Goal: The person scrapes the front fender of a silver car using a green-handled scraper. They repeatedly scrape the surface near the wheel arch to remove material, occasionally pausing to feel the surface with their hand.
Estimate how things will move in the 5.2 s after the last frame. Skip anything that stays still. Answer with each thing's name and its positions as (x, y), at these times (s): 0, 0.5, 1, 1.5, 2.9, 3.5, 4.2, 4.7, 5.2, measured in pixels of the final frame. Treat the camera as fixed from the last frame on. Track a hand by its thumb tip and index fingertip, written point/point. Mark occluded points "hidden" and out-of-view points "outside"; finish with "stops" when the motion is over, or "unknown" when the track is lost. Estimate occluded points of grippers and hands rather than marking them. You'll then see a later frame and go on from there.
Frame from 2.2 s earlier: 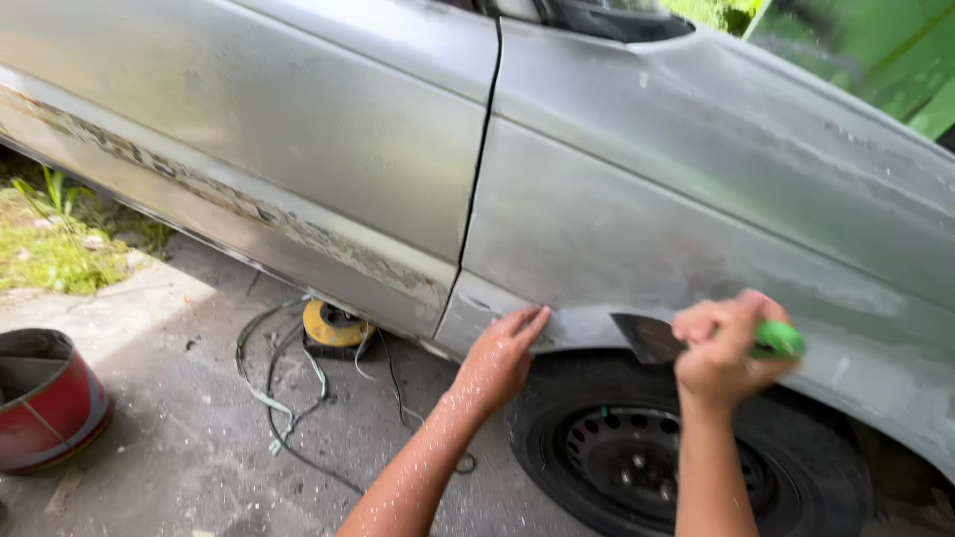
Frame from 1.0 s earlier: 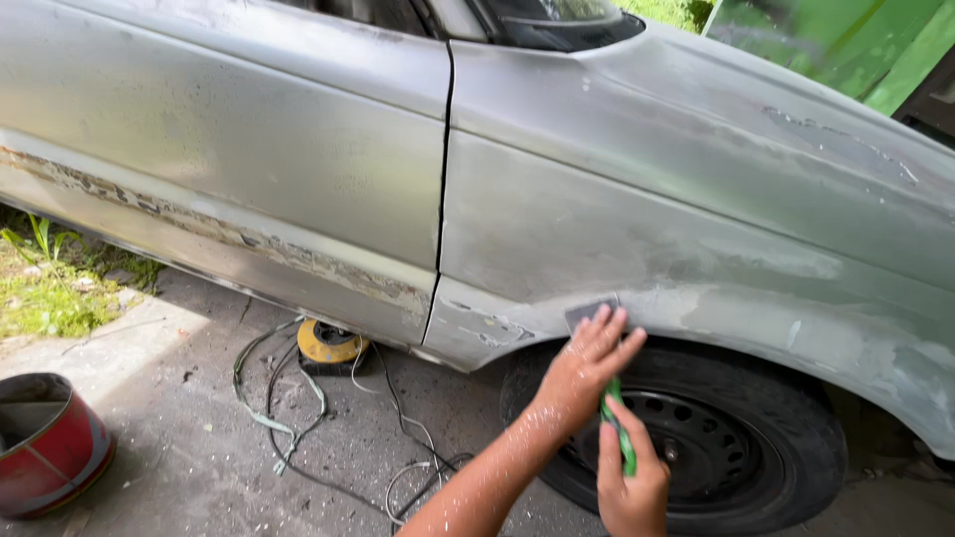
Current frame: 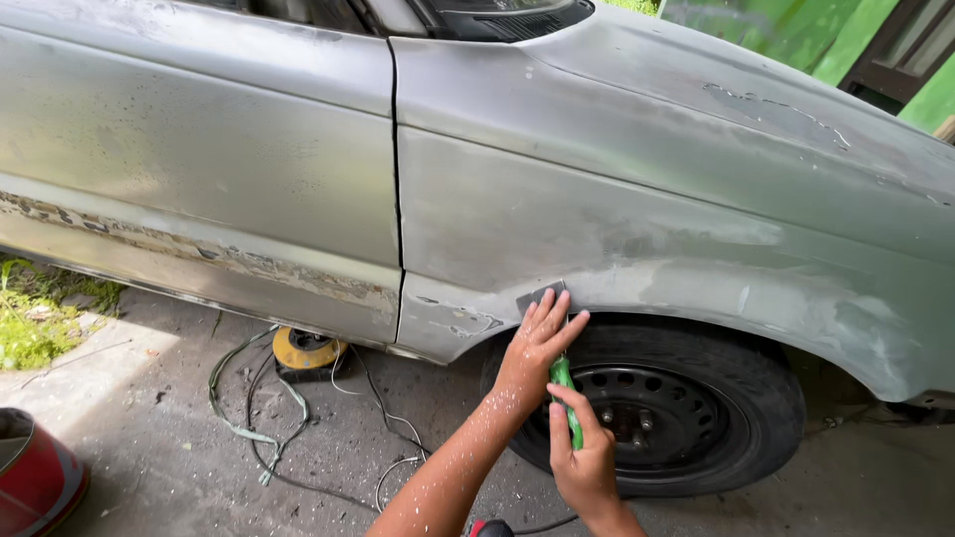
green-handled metal scraper: (560, 365) (558, 364) (560, 361) (562, 366) (568, 354) (549, 368) (561, 364) (573, 364) (582, 358)
left hand: (569, 340)/(584, 315) (562, 335)/(584, 314) (565, 332)/(587, 313) (569, 336)/(591, 318) (573, 323)/(594, 306) (561, 357)/(541, 305) (550, 354)/(554, 307) (557, 356)/(563, 305) (574, 354)/(579, 303)
right hand: (556, 409)/(549, 390) (560, 407)/(552, 389) (560, 406)/(553, 389) (560, 411)/(552, 394) (565, 395)/(555, 381) (551, 409)/(544, 395) (561, 399)/(558, 383) (572, 399)/(570, 384) (581, 403)/(574, 386)

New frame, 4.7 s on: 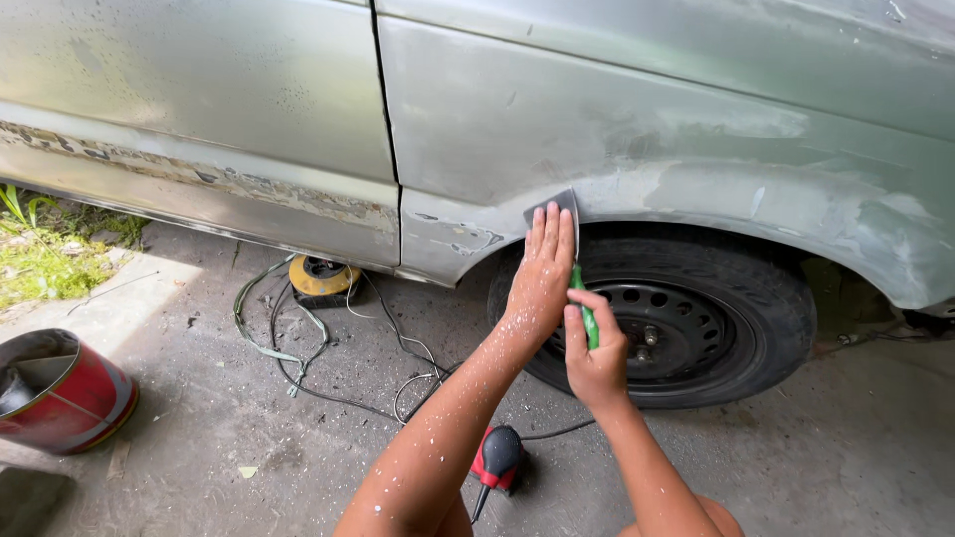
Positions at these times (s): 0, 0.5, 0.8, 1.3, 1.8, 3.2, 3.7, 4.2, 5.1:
green-handled metal scraper: (575, 272) (584, 265) (582, 267) (597, 285) (590, 272) (559, 265) (566, 272) (569, 275) (560, 271)
left hand: (561, 266)/(566, 212) (577, 264)/(582, 208) (572, 263)/(585, 208) (583, 280)/(584, 232) (578, 265)/(567, 220) (544, 261)/(541, 214) (560, 268)/(547, 218) (565, 270)/(557, 217) (556, 265)/(554, 211)
right hand: (572, 304)/(569, 290) (580, 307)/(573, 291) (579, 308)/(571, 293) (597, 330)/(590, 319) (590, 313)/(587, 301) (558, 306)/(555, 291) (560, 303)/(557, 289) (563, 312)/(557, 301) (551, 307)/(547, 298)

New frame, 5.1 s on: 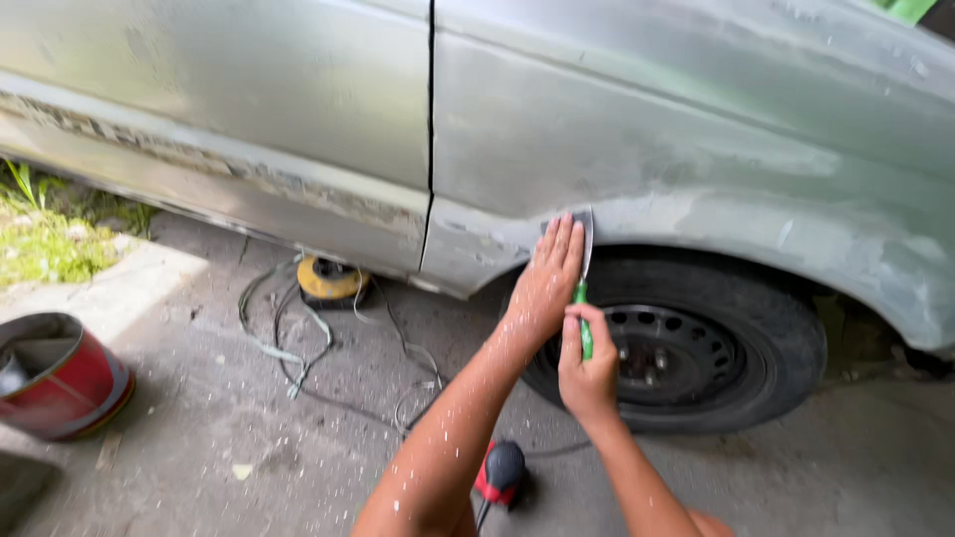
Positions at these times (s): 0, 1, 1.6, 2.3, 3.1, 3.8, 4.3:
green-handled metal scraper: (580, 285) (580, 284) (567, 264) (612, 298) (610, 274) (587, 279) (645, 227)
left hand: (574, 280)/(579, 227) (563, 273)/(575, 227) (542, 269)/(544, 207) (477, 266)/(475, 219) (478, 262)/(475, 223) (472, 266)/(467, 234) (467, 268)/(464, 240)
right hand: (572, 320)/(568, 310) (573, 325)/(566, 315) (563, 302)/(551, 291) (636, 337)/(631, 300) (615, 316)/(602, 301) (595, 323)/(581, 308) (677, 228)/(700, 215)

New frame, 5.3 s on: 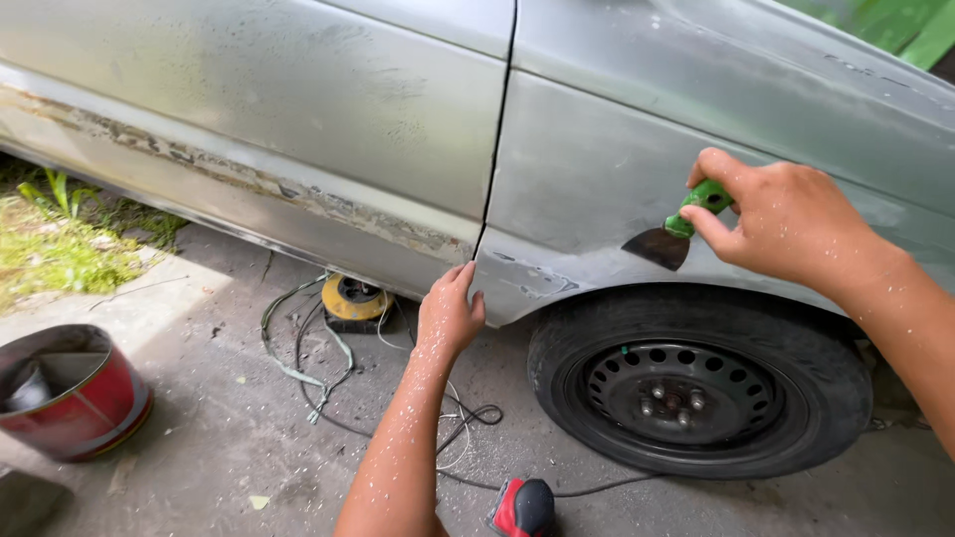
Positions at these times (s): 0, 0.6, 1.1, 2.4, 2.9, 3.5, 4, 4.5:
green-handled metal scraper: (683, 222) (648, 252) (881, 334) (828, 328) (808, 308) (845, 302) (815, 306) (722, 307)
left hand: (478, 296)/(472, 265) (476, 297)/(469, 267) (480, 298)/(476, 273) (478, 306)/(472, 282) (489, 309)/(485, 286) (639, 309)/(644, 275) (638, 302)/(643, 268) (617, 308)/(627, 276)
right hand: (691, 215)/(701, 194) (660, 244)/(669, 220) (951, 387)/(944, 398) (904, 358)/(918, 367) (875, 324)/(903, 323) (922, 316)/(952, 316) (887, 319)/(917, 315) (774, 321)/(797, 317)

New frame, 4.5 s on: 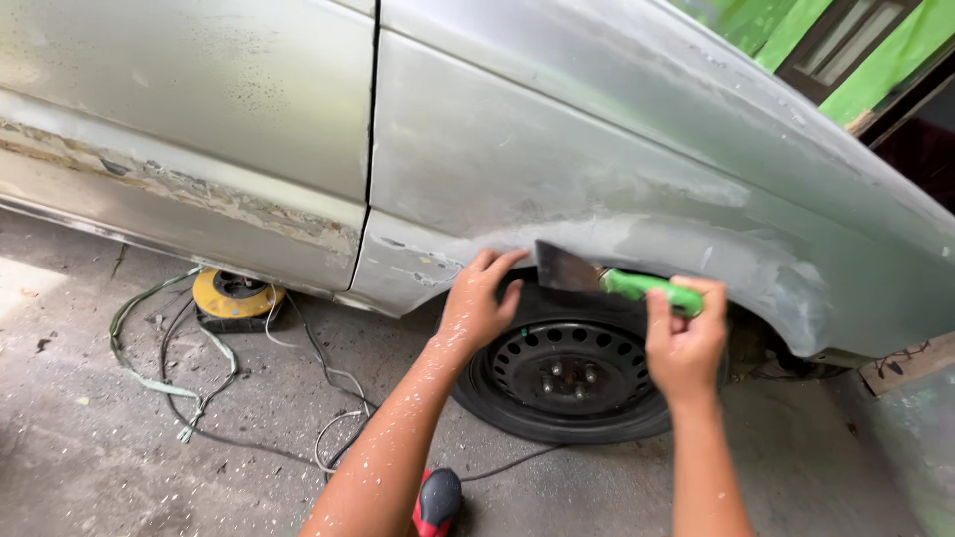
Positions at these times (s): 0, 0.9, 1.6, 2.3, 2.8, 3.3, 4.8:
green-handled metal scraper: (612, 280) (588, 290) (575, 292) (552, 307) (538, 309) (535, 296) (574, 307)
left hand: (517, 286)/(526, 253) (472, 297)/(475, 275) (468, 296)/(467, 284) (541, 280)/(525, 249) (528, 276)/(522, 244) (525, 267)/(520, 239) (597, 281)/(565, 232)
right hand: (656, 291)/(675, 287) (622, 311)/(639, 315) (610, 314)/(629, 317) (563, 346)/(564, 342) (541, 339)/(541, 323) (535, 329)/(536, 314) (592, 338)/(582, 321)

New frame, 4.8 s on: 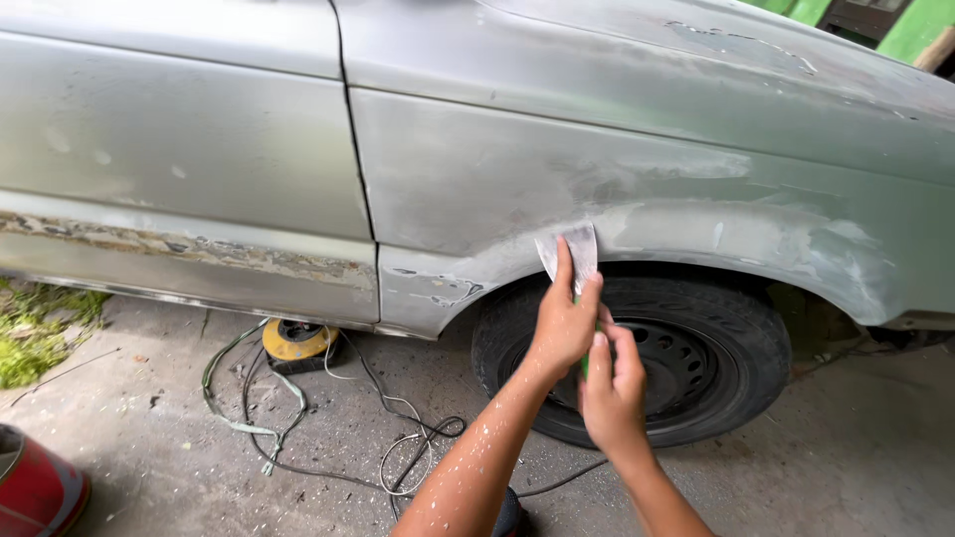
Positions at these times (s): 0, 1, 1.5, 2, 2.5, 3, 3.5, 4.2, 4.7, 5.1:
green-handled metal scraper: (579, 309) (596, 307) (597, 295) (604, 298) (609, 301) (609, 289) (623, 292) (641, 285) (658, 298) (644, 276)
left hand: (595, 280)/(561, 235) (614, 281)/(580, 235) (616, 269)/(580, 220) (619, 273)/(582, 225) (624, 277)/(584, 231) (627, 268)/(587, 218) (646, 270)/(610, 218) (668, 261)/(636, 206) (686, 273)/(652, 219) (669, 249)/(642, 199)
right hand: (601, 338)/(592, 322) (613, 339)/(594, 341) (618, 326)/(602, 325) (623, 327)/(607, 324) (620, 334)/(603, 323) (623, 329)/(605, 321) (638, 329)/(618, 326) (657, 318)/(633, 325) (672, 331)/(645, 337) (662, 310)/(637, 311)

